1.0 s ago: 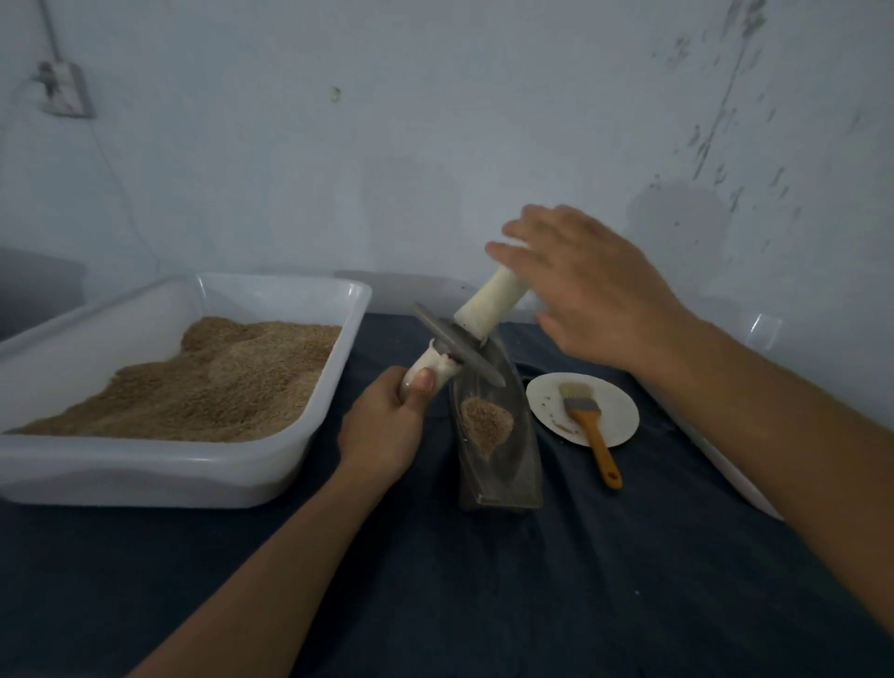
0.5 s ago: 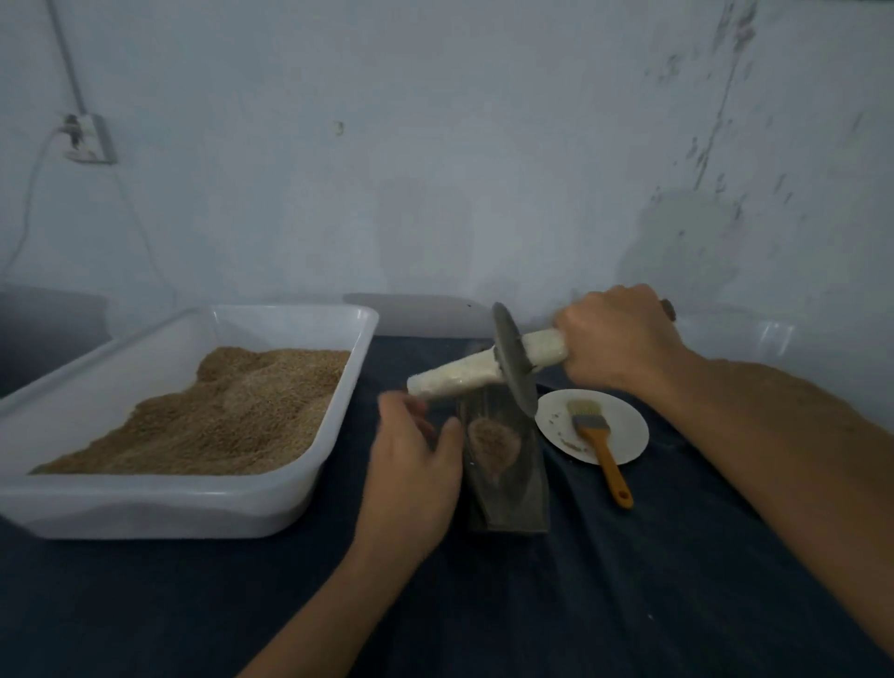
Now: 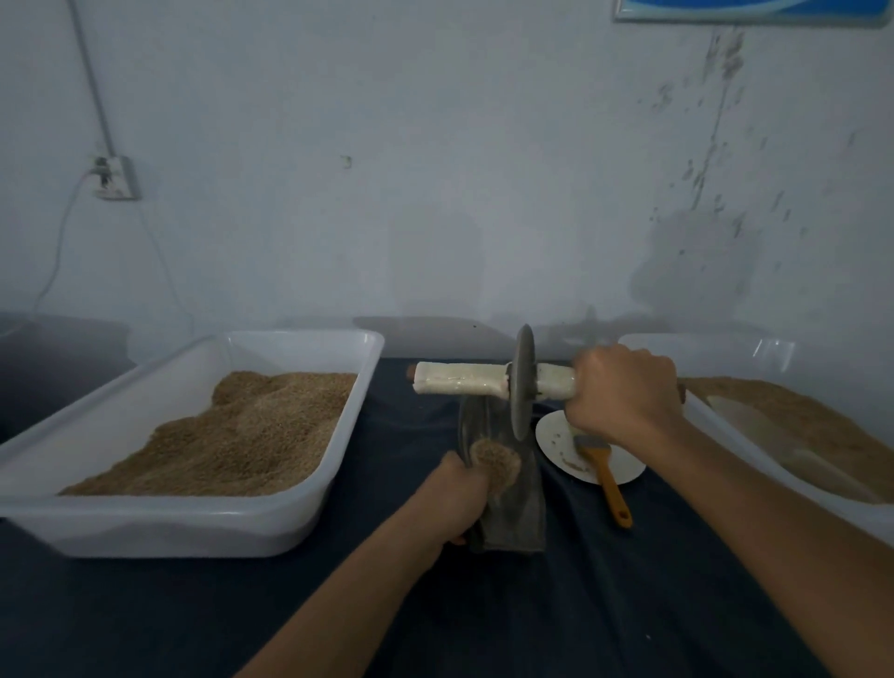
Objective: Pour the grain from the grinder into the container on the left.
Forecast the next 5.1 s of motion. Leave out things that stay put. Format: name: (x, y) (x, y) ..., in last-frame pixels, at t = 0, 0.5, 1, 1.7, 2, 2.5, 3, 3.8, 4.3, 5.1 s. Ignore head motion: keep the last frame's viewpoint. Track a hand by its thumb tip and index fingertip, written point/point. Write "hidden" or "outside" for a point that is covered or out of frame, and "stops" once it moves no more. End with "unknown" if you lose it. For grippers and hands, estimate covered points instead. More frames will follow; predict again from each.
metal grinding wheel with white wrapped handles: (522, 382) (516, 371) (507, 294) (286, 257) (287, 302) (297, 333) (319, 336) (321, 300) (367, 251) (481, 372)
dark boat-shaped grinder trough: (500, 468) (492, 456) (466, 384) (241, 352) (243, 375) (248, 383) (248, 368) (249, 352) (336, 326) (479, 417)
left hand: (495, 457)/(480, 460) (496, 457)/(483, 459) (452, 398)/(466, 391) (217, 376)/(255, 335) (236, 385)/(243, 343) (251, 383)/(249, 333) (218, 397)/(244, 324) (222, 365)/(243, 311) (308, 367)/(337, 334) (463, 458)/(477, 424)
right hand: (579, 401)/(589, 395) (570, 393)/(583, 393) (560, 329)/(569, 328) (340, 302)/(347, 303) (337, 344)/(343, 346) (337, 371)/(348, 370) (352, 375)/(363, 373) (356, 346)/(365, 348) (421, 293)/(425, 292) (536, 391)/(536, 381)

